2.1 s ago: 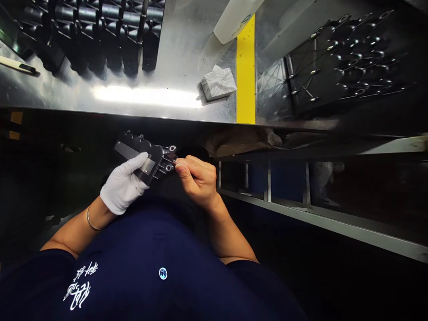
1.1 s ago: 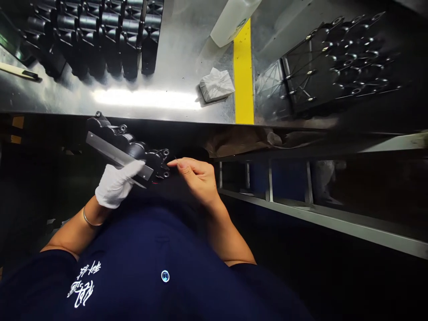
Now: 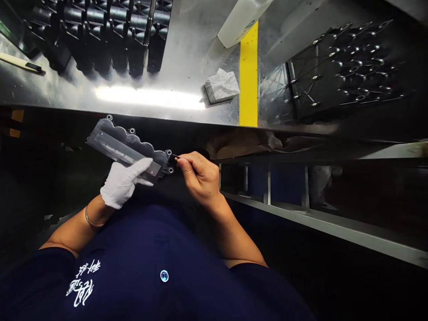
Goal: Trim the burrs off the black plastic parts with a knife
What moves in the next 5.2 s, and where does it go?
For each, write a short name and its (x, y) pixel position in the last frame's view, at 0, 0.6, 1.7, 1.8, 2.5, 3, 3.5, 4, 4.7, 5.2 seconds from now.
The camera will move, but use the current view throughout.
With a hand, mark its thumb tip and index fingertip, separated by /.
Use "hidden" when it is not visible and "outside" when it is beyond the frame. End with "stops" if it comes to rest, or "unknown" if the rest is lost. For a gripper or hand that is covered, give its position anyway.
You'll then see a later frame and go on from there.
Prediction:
black plastic housing: (130, 150) (129, 152) (146, 158) (145, 158) (153, 172) (153, 172) (153, 189) (154, 191) (156, 191) (159, 189)
small trimming knife: (179, 158) (176, 161) (206, 171) (205, 171) (211, 164) (195, 175) hidden hidden (182, 170) (173, 175)
left hand: (153, 158)/(151, 159) (155, 160)/(152, 154) (159, 163)/(160, 159) (159, 162)/(160, 158) (155, 164)/(162, 170) (154, 154)/(150, 167) (164, 165)/(156, 176) (164, 166)/(158, 178) (162, 166)/(156, 177) (160, 165)/(156, 175)
right hand: (181, 160)/(176, 163) (176, 162)/(171, 168) (174, 178)/(185, 185) (175, 179)/(187, 185) (171, 201)/(165, 180) (172, 173)/(167, 163) (178, 172)/(162, 167) (173, 185)/(160, 173) (185, 166)/(177, 174) (174, 176)/(166, 182)

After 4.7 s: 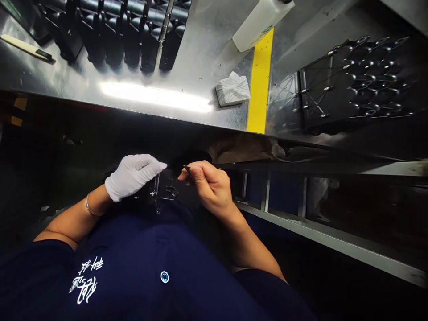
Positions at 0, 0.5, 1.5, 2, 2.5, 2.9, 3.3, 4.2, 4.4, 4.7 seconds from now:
black plastic housing: (159, 189) (162, 187) (163, 185) (162, 184) (163, 191) (161, 183) (163, 186) (161, 174) (160, 172) (155, 172)
small trimming knife: (187, 169) (178, 174) (180, 182) (179, 180) (182, 192) (186, 183) (182, 186) (179, 179) (187, 182) (179, 162)
left hand: (168, 164)/(159, 175) (166, 163)/(160, 173) (172, 162)/(162, 174) (167, 160)/(158, 171) (171, 164)/(160, 176) (169, 158)/(158, 171) (173, 160)/(161, 172) (168, 150)/(156, 164) (165, 141)/(151, 160) (160, 139)/(153, 159)
right hand: (190, 166)/(181, 173) (179, 175)/(170, 181) (182, 180)/(176, 187) (184, 180)/(177, 186) (184, 191)/(186, 205) (183, 190)/(178, 188) (168, 199)/(191, 197) (172, 186)/(187, 190) (184, 181)/(183, 190) (184, 165)/(179, 168)

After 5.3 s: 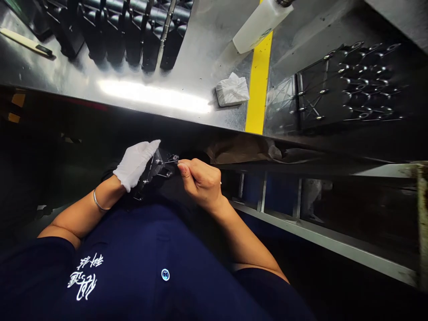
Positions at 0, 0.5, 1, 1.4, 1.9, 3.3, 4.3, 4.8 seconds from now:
black plastic housing: (155, 171) (159, 169) (168, 173) (168, 160) (228, 26) (202, 13) stops
black plastic housing: (336, 89) (336, 89) (336, 89) (336, 89) (336, 89) (172, 139) (175, 143) (172, 140)
small trimming knife: (178, 162) (179, 166) (204, 191) (188, 178) hidden hidden hidden hidden
folded white wiping cloth: (231, 91) (231, 91) (231, 91) (231, 91) (231, 91) (229, 89) outside (196, 84)
left hand: (159, 141)/(153, 159) (160, 137)/(151, 156) (172, 145)/(161, 156) (164, 129)/(158, 145) (178, 90)/(177, 96) (173, 105)/(195, 118) (159, 111)/(180, 125) (157, 110)/(180, 116)
right hand: (180, 166)/(175, 169) (184, 170)/(178, 173) (199, 198)/(184, 201) (168, 184)/(179, 181) (229, 28)/(239, 20) (229, 96)/(242, 80) outside (185, 111)/(187, 88)

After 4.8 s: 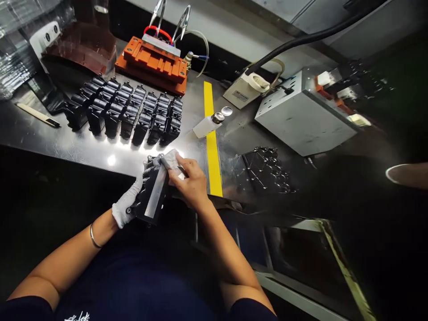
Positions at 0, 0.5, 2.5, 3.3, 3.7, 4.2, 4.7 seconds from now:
black plastic housing: (152, 190) (148, 188) (143, 183) (150, 194) (151, 193) (147, 187) (147, 186)
folded white wiping cloth: (172, 162) (166, 159) (166, 172) (201, 158) stops
left hand: (143, 175)/(160, 181) (143, 171)/(163, 179) (137, 169)/(160, 183) (155, 200)/(152, 181) (153, 198)/(153, 181) (149, 196)/(145, 172) (149, 195)/(143, 172)
right hand: (164, 179)/(165, 162) (166, 177)/(165, 160) (166, 190)/(168, 174) (173, 175)/(173, 180) (170, 172)/(173, 177) (172, 186)/(171, 189) (167, 183)/(170, 187)

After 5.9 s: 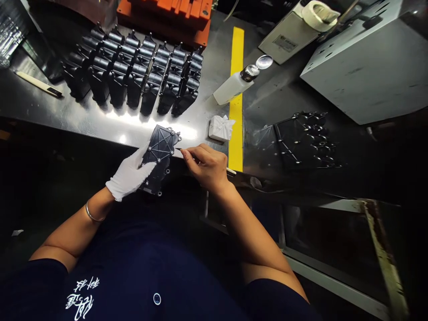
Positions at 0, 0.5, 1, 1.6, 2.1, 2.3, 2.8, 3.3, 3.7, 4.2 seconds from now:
black plastic housing: (158, 160) (158, 160) (148, 208) (142, 175) (146, 191) (146, 197) (143, 182) (125, 157) (120, 174) (106, 159)
small trimming knife: (203, 160) (198, 169) (187, 191) (176, 212) (154, 207) (167, 197) (194, 204) (178, 181) (162, 183) (170, 189)
left hand: (159, 162)/(156, 142) (159, 163)/(154, 141) (142, 185)/(152, 172) (146, 185)/(141, 176) (139, 194)/(138, 178) (142, 196)/(141, 188) (150, 198)/(146, 172) (148, 162)/(131, 147) (153, 176)/(127, 151) (130, 167)/(130, 157)
right hand: (182, 152)/(182, 157) (177, 160)/(176, 164) (181, 186)/(189, 195) (177, 194)/(169, 192) (157, 209)/(151, 205) (166, 201)/(158, 199) (174, 204)/(177, 179) (176, 187)/(173, 180) (161, 191)/(158, 186) (170, 193)/(165, 189)

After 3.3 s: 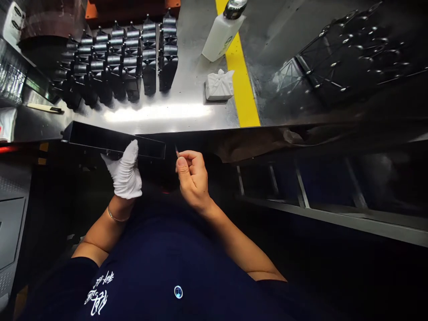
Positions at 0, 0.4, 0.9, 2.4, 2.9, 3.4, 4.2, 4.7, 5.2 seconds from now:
black plastic housing: (115, 143) (112, 158) (96, 147) (154, 167) (145, 193) (147, 197) (162, 167) (165, 177) (169, 179)
small trimming knife: (178, 155) (162, 162) (177, 167) (184, 160) (191, 162) (185, 158) (189, 156) (196, 176) (198, 180)
left hand: (136, 141)/(121, 134) (142, 152)/(114, 137) (118, 148)/(119, 141) (163, 170)/(157, 157) (153, 186)/(162, 181) (152, 185)/(170, 195) (167, 184)/(149, 159) (167, 196)/(150, 163) (171, 201)/(157, 167)
right hand: (176, 161)/(174, 156) (161, 168)/(160, 166) (176, 170)/(172, 170) (178, 160)/(173, 157) (193, 166)/(186, 163) (188, 156)/(182, 154) (190, 160)/(186, 162) (180, 189)/(203, 180) (180, 192)/(208, 183)

